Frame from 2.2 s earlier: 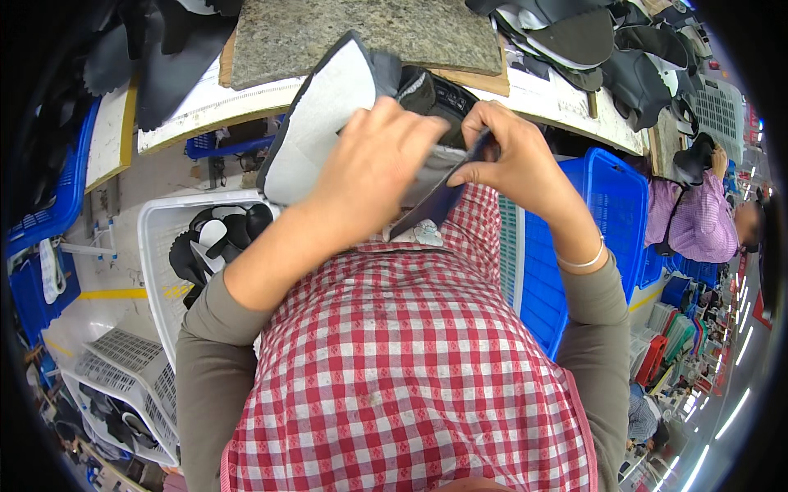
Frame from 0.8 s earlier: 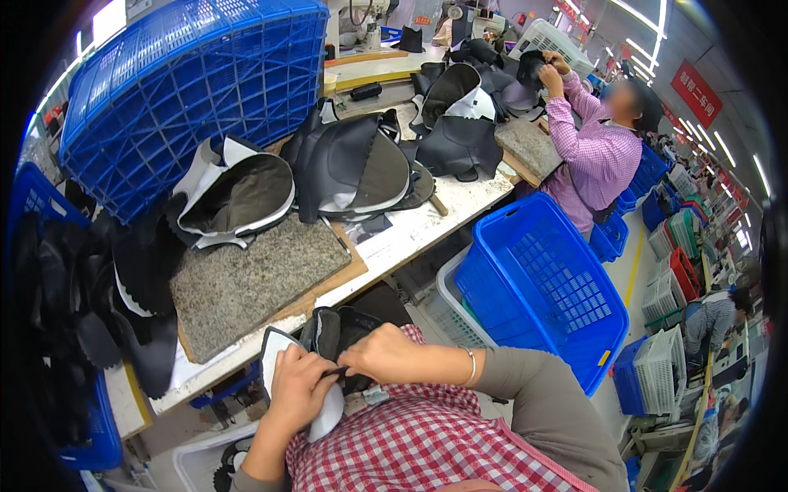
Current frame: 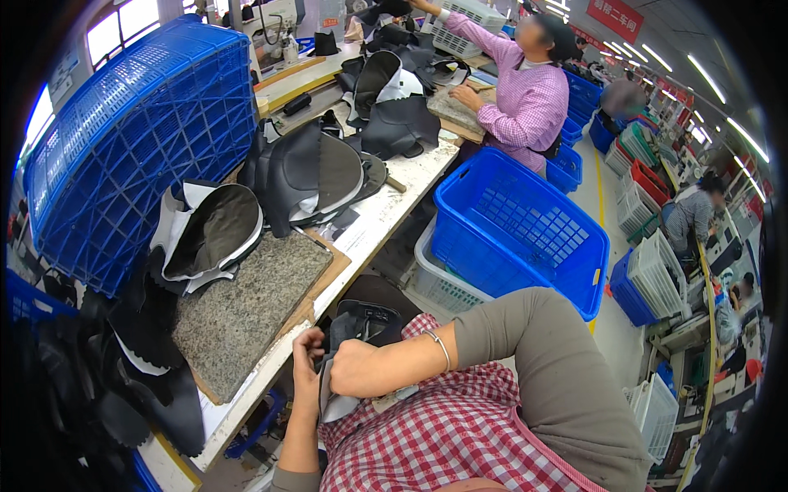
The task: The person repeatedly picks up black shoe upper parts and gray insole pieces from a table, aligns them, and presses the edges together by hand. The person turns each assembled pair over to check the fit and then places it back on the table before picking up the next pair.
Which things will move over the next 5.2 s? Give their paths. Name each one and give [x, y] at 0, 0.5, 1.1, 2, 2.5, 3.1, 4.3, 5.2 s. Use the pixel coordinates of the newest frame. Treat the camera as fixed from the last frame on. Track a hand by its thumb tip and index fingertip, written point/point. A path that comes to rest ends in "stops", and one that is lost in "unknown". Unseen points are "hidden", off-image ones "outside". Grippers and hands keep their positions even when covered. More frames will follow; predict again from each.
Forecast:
black shoe upper with gray lining: [355, 351] [361, 352] [359, 353] [359, 365] [355, 369] [353, 366] [353, 365] [356, 372]
left hand: [332, 358]/[318, 337] [307, 366]/[311, 357] [367, 410]/[367, 399] [342, 356]/[344, 346] [341, 357]/[344, 347] [343, 366]/[340, 364] [342, 354]/[343, 343] [353, 354]/[349, 356]
right hand: [356, 385]/[357, 382] [355, 388]/[351, 377] [361, 362]/[342, 350] [366, 348]/[358, 333] [361, 347]/[356, 329] [361, 331]/[354, 311] [362, 341]/[357, 318] [362, 344]/[369, 327]

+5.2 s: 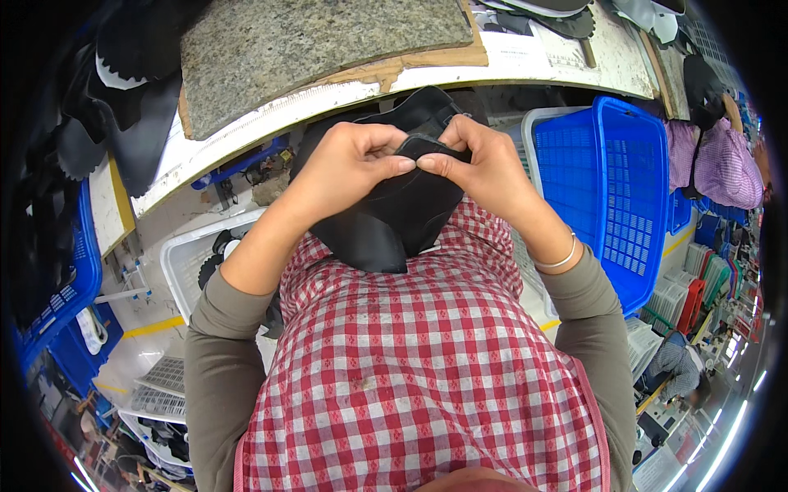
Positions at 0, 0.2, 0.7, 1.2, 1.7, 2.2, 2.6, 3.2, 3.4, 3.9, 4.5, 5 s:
black shoe upper with gray lining: [388, 191] [396, 190] [386, 193] [387, 185] [422, 175] [408, 205] [407, 201] [374, 200] [286, 15] hidden hidden hidden
black shoe upper with gray lining: outside outside outside outside outside outside outside outside outside outside hidden [337, 13]
left hand: [403, 167]/[395, 166] [407, 160]/[418, 144] [420, 154]/[416, 148] [393, 180]/[385, 177] [398, 257]/[409, 234] [414, 229]/[413, 209] [411, 198]/[407, 189] [354, 196]/[341, 178] [304, 151]/[195, 82] unknown
right hand: [422, 165]/[447, 153] [428, 173]/[443, 154] [412, 174]/[422, 150] [424, 183]/[433, 152] [453, 247]/[454, 231] [452, 226]/[461, 201] [451, 184]/[453, 168] [488, 196]/[499, 161] [401, 144]/[400, 111] [385, 64]/[359, 48] outside [328, 80]/[317, 48]

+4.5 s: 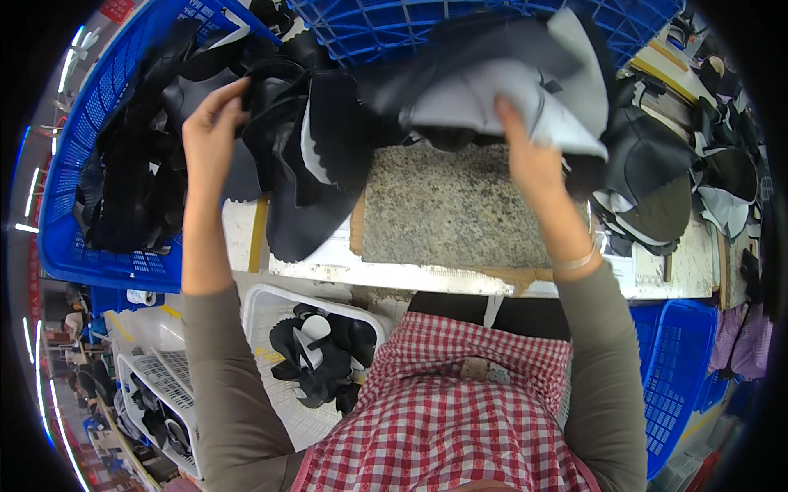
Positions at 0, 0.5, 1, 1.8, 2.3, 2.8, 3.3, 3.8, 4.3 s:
black shoe upper with gray lining: [505, 86] [532, 281] [558, 333] [565, 345] [557, 344] [551, 339] [547, 350] [593, 459] [551, 321]
left hand: [245, 109]/[248, 83] [467, 293]/[500, 263] [488, 291]/[507, 262] [458, 305]/[470, 297] [451, 323]/[468, 327] [468, 355]/[486, 336] [467, 352]/[482, 340] [587, 330]/[627, 312] [529, 324]/[557, 314]
right hand: [495, 122]/[494, 104] [479, 264]/[482, 236] [588, 322]/[592, 310] [569, 441]/[548, 397] [529, 325]/[528, 314] [535, 332]/[533, 323] [532, 347]/[530, 335] [589, 261]/[586, 250] [546, 310]/[551, 276]

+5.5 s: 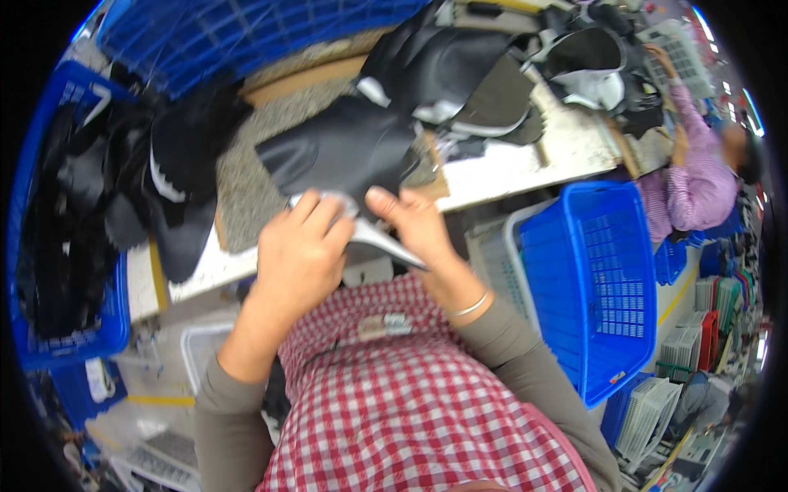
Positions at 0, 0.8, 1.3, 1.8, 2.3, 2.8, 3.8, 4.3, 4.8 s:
black shoe upper with gray lining: [347, 166] [326, 225] [398, 273] [401, 277] [408, 287] [410, 294] [407, 300] [377, 319] [396, 321]
left hand: [334, 248]/[340, 231] [308, 235]/[301, 215] [303, 289]/[330, 302] [355, 312]/[352, 275] [391, 308]/[394, 296] [391, 308]/[400, 296] [397, 306]/[397, 300] [344, 304]/[343, 300] [369, 302]/[383, 290]
right hand: [370, 191]/[372, 206] [352, 224]/[351, 233] [428, 325]/[426, 318] [425, 316]/[423, 311] [413, 319]/[422, 307] [409, 311]/[428, 298] [427, 291]/[432, 274] [379, 320]/[401, 305] [408, 327]/[407, 314]

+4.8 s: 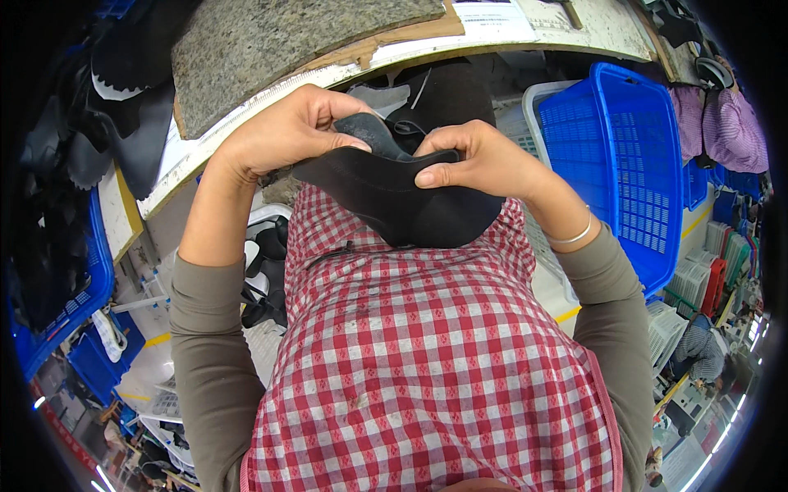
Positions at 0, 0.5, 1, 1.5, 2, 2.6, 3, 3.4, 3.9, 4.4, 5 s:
black shoe upper with gray lining: [400, 178] [390, 178] [389, 178] [383, 176] [379, 169] [379, 171] [379, 171] [380, 172] [388, 172] [392, 172] [399, 175]
left hand: [362, 154]/[381, 138] [348, 162]/[371, 150] [355, 150]/[379, 143] [332, 164]/[361, 155] [339, 152]/[345, 139] [354, 170]/[344, 144] [357, 169]/[349, 159] [358, 168]/[349, 163] [363, 147]/[355, 148] [353, 143]/[350, 134] [375, 173]/[359, 158]
right hand: [417, 186]/[415, 171] [396, 191]/[396, 170] [396, 192]/[400, 168] [396, 184]/[404, 168] [390, 167]/[407, 158] [380, 178]/[398, 155] [378, 175]/[399, 160] [361, 174]/[386, 155] [363, 163]/[388, 155] [391, 179]/[394, 164] [376, 177]/[387, 149]

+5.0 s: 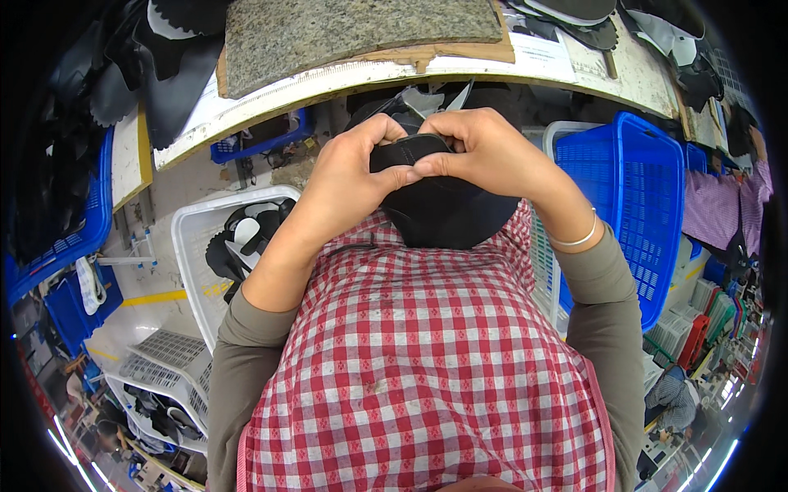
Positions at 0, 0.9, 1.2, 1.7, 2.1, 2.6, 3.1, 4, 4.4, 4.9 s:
black shoe upper with gray lining: [437, 178] [421, 168] [235, 174] [407, 134] [431, 135] [424, 141] [414, 160] [434, 149] [437, 147] [392, 170]
left hand: [414, 171]/[402, 154] [353, 123]/[349, 115] [279, 26]/[274, 72] [309, 140]/[340, 92] [410, 169]/[407, 135] [402, 145]/[388, 131] [406, 141]/[402, 154] [410, 146]/[413, 149] [396, 141]/[398, 122] [297, 104]/[296, 111]
right hand: [417, 175]/[430, 152] [434, 170]/[437, 150] [441, 111]/[430, 34] [492, 155]/[488, 141] [498, 141]/[500, 127] [480, 152]/[484, 128] [428, 145]/[422, 131] [485, 197]/[477, 152] [488, 186]/[486, 166] [467, 219]/[459, 210]

